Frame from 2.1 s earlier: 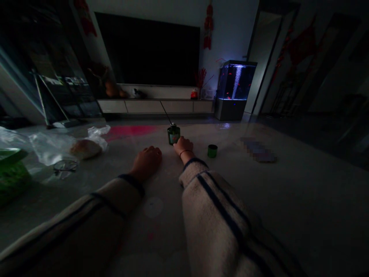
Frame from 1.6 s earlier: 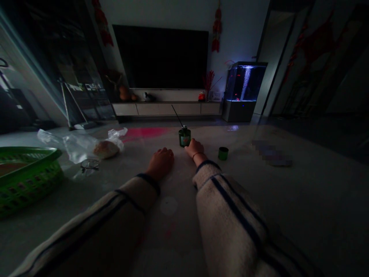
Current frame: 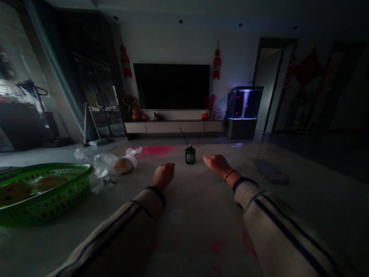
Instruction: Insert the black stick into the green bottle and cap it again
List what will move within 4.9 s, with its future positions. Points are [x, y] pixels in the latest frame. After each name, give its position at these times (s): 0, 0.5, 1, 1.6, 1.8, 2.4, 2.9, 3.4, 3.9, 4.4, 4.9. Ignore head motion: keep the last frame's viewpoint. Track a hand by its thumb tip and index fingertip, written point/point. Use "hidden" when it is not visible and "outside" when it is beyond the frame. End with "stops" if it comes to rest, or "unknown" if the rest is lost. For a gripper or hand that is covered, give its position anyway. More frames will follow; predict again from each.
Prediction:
shiny green cap: [224, 170] [224, 170] [224, 170] [224, 170] [224, 170] [224, 170] [224, 170] [224, 170] [224, 170] [221, 169] [206, 156]
black and white diffuser sticks: [186, 139] [186, 139] [186, 139] [186, 139] [186, 139] [185, 141] [185, 143] [198, 125] [213, 180] [210, 186] [210, 186]
right hand: [207, 161]/[206, 164] [209, 160]/[209, 164] [202, 157]/[205, 166] [212, 162]/[199, 153] [204, 166]/[199, 157] [190, 146]/[190, 146] [186, 146]/[186, 147] [198, 126]/[196, 127] [210, 173]/[212, 174] [219, 172]/[218, 169] [205, 154]/[206, 155]

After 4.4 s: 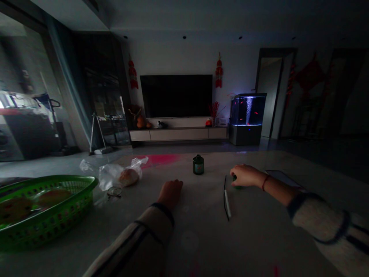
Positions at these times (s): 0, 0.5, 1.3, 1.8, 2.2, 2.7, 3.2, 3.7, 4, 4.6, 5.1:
green glass bottle: [198, 165] [198, 165] [198, 165] [199, 167] [197, 171] [199, 178] [201, 182] stops
shiny green cap: [236, 182] [218, 166] [197, 154] [198, 155] [197, 157] [199, 163] [200, 166] [201, 168] stops
left hand: [177, 188]/[180, 188] [177, 188]/[179, 189] [177, 189]/[179, 189] [177, 189]/[180, 189] [177, 189]/[180, 190] [201, 192]/[193, 178] [207, 191]/[199, 183] [208, 193]/[199, 183] [209, 193]/[200, 183] stops
right hand: [233, 184]/[232, 181] [216, 164]/[217, 165] [195, 158]/[196, 153] [196, 160]/[198, 156] [195, 167]/[195, 164] [200, 175]/[197, 169] unknown

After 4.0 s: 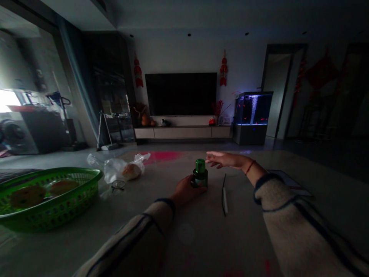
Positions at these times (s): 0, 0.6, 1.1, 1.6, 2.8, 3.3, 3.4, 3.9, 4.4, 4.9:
left hand: [206, 190]/[198, 180] [205, 190]/[198, 179] [205, 189]/[197, 177] [199, 188]/[199, 181] [187, 185]/[186, 191] [206, 170]/[194, 184] [209, 176]/[199, 192] [189, 171]/[192, 199] [188, 173]/[202, 200] [191, 172]/[200, 187]
right hand: [207, 158]/[205, 155] [204, 169]/[198, 158] [201, 170]/[200, 162] [202, 170]/[205, 162] [227, 162]/[228, 168] [215, 177]/[229, 186] [216, 180]/[229, 190] [238, 167]/[248, 196] [237, 169]/[244, 197] [207, 158]/[213, 166]

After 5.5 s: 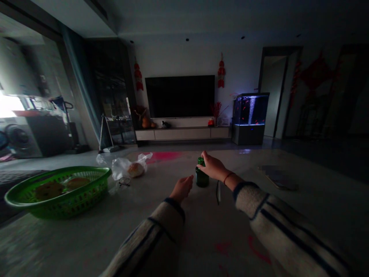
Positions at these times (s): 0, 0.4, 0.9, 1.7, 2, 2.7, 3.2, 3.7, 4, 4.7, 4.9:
shiny green cap: [201, 162] [201, 163] [201, 163] [202, 160] [202, 155] [200, 160] [202, 164] [206, 165] stops
left hand: [195, 174]/[190, 185] [195, 175]/[195, 184] [198, 187]/[196, 184] [202, 190]/[195, 179] [208, 187]/[196, 173] [207, 180]/[196, 170] [208, 183]/[197, 172] [211, 181]/[201, 173] [210, 178]/[202, 174] [211, 182]/[201, 171] [210, 183]/[201, 171]
right hand: [198, 166]/[201, 157] [198, 166]/[201, 158] [199, 165]/[202, 158] [198, 162]/[202, 156] [195, 158]/[199, 151] [193, 161]/[199, 157] [203, 157]/[206, 160] [203, 160]/[208, 163] [202, 160]/[208, 162] [204, 164]/[206, 163] [205, 165]/[204, 163]

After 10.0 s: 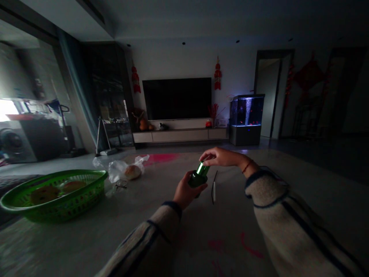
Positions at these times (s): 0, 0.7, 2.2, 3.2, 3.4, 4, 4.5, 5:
right hand: [203, 165]/[199, 162] [204, 166]/[200, 163] [204, 165]/[200, 161] [203, 166]/[203, 163] [206, 170]/[201, 159] stops

